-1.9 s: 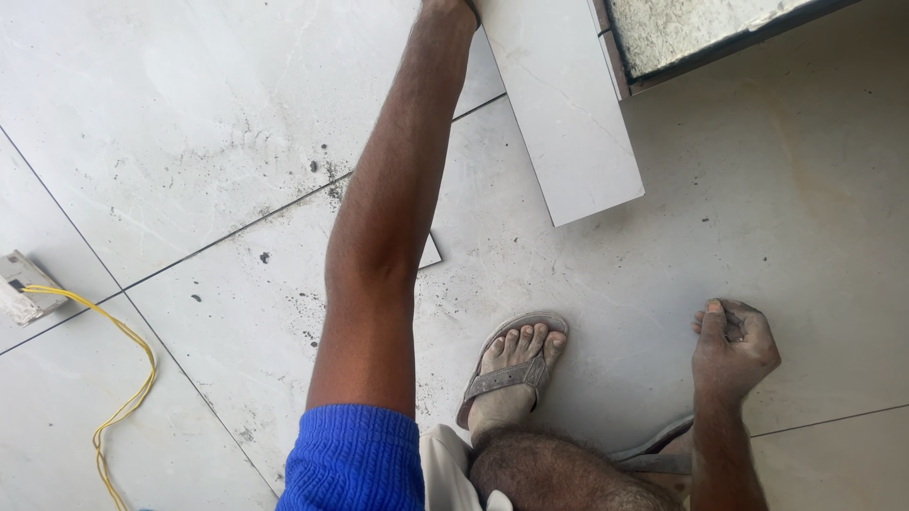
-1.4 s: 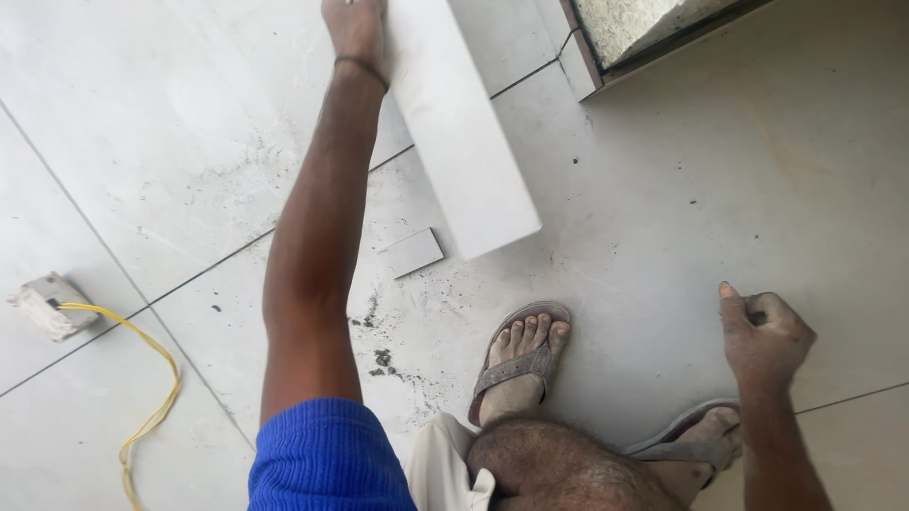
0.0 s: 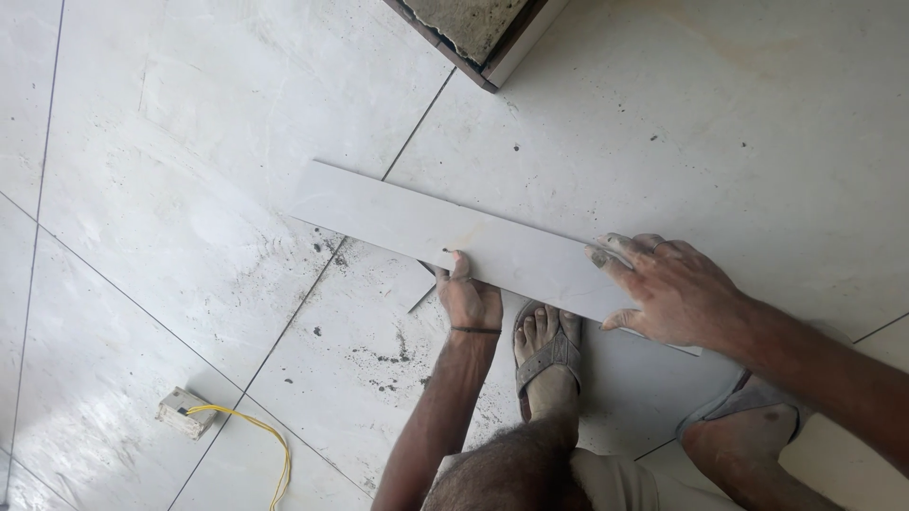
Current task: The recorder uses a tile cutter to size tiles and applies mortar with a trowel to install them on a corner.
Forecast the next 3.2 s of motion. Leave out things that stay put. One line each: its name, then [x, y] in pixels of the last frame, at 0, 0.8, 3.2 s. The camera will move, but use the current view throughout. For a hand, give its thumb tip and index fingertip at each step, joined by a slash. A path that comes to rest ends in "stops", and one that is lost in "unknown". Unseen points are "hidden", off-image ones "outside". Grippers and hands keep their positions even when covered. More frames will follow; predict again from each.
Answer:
long white tile strip: [497, 255] [516, 244] [583, 298]
left hand: [460, 254]/[447, 243] [535, 311]/[534, 298] [389, 246]/[448, 247]
right hand: [610, 327]/[598, 251] [652, 306]/[619, 257] unknown

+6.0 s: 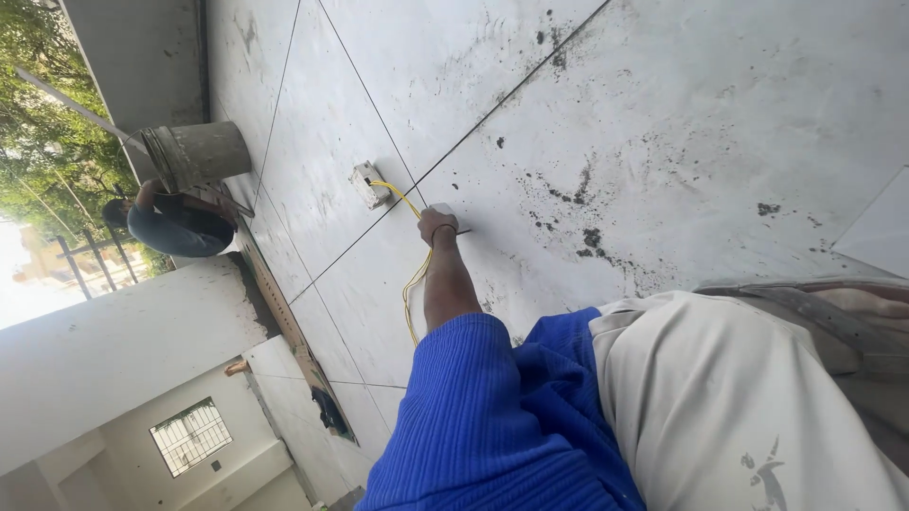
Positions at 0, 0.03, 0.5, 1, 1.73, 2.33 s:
long white tile strip: [881, 231] [881, 231] [881, 231] [881, 231] outside outside
left hand: [432, 212]/[419, 214] [435, 213]/[423, 214] [430, 212]/[426, 206] [436, 218]/[433, 213] outside outside

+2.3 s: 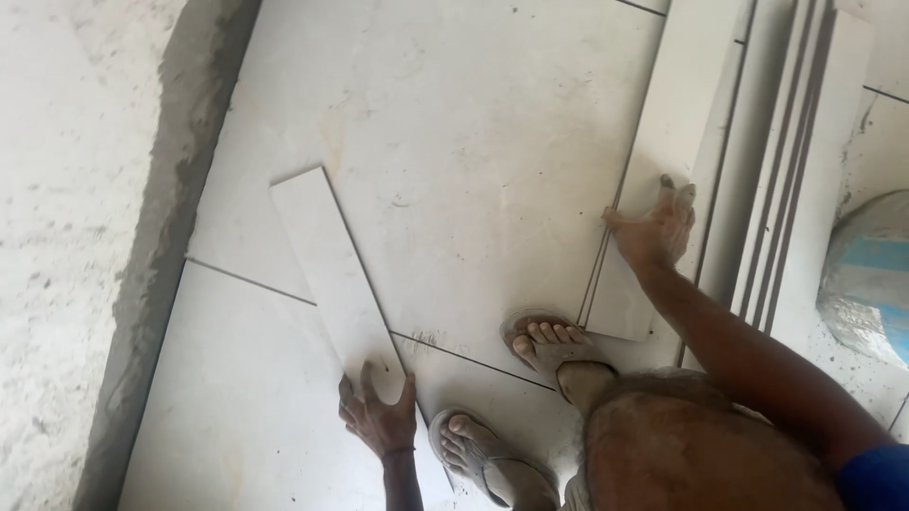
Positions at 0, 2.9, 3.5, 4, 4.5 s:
long white tile strip: [351, 305] [476, 174] [441, 237] [530, 113] [530, 113]
long white tile strip with ribbed brown back: [673, 142] [646, 242] [728, 123] [697, 138] [415, 158]
left hand: [412, 378]/[366, 363] [461, 250]/[439, 191] [395, 330]/[379, 296] [562, 215]/[524, 168] [458, 219]/[390, 145]
right hand: [606, 213]/[670, 176] [749, 283]/[727, 249] [719, 173]/[729, 163] [687, 169]/[700, 161] [440, 308]/[434, 241]

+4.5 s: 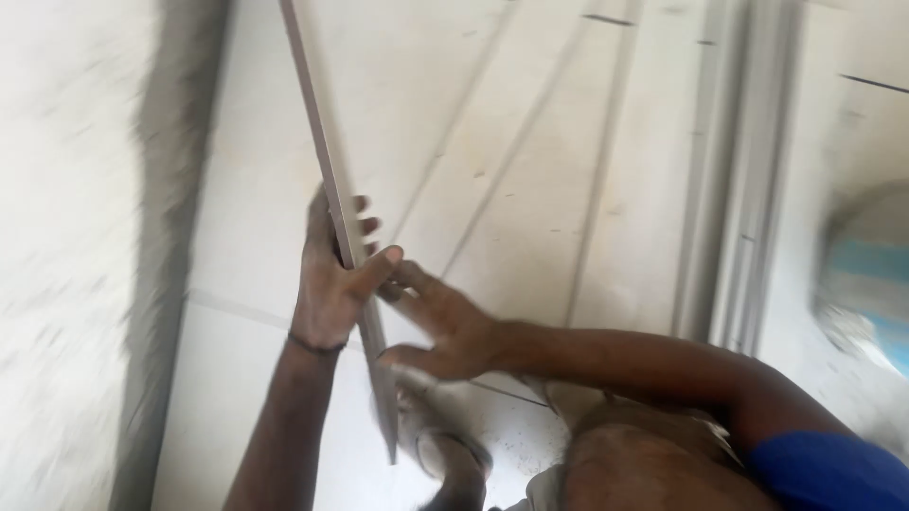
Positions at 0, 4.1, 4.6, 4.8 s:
long white tile strip with ribbed brown back: [338, 213] [135, 505] [145, 473] [150, 460]
left hand: [400, 260]/[339, 188] [146, 441]/[145, 442] unknown

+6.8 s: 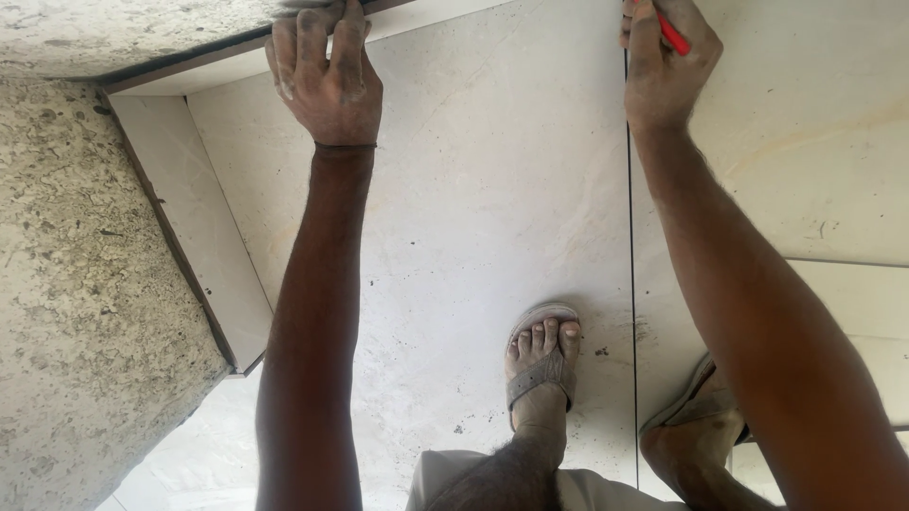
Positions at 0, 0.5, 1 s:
red pencil: [672, 33] [663, 29] [666, 83]
right hand: outside/[629, 17] [643, 5]/[637, 42] [664, 72]/[652, 55]

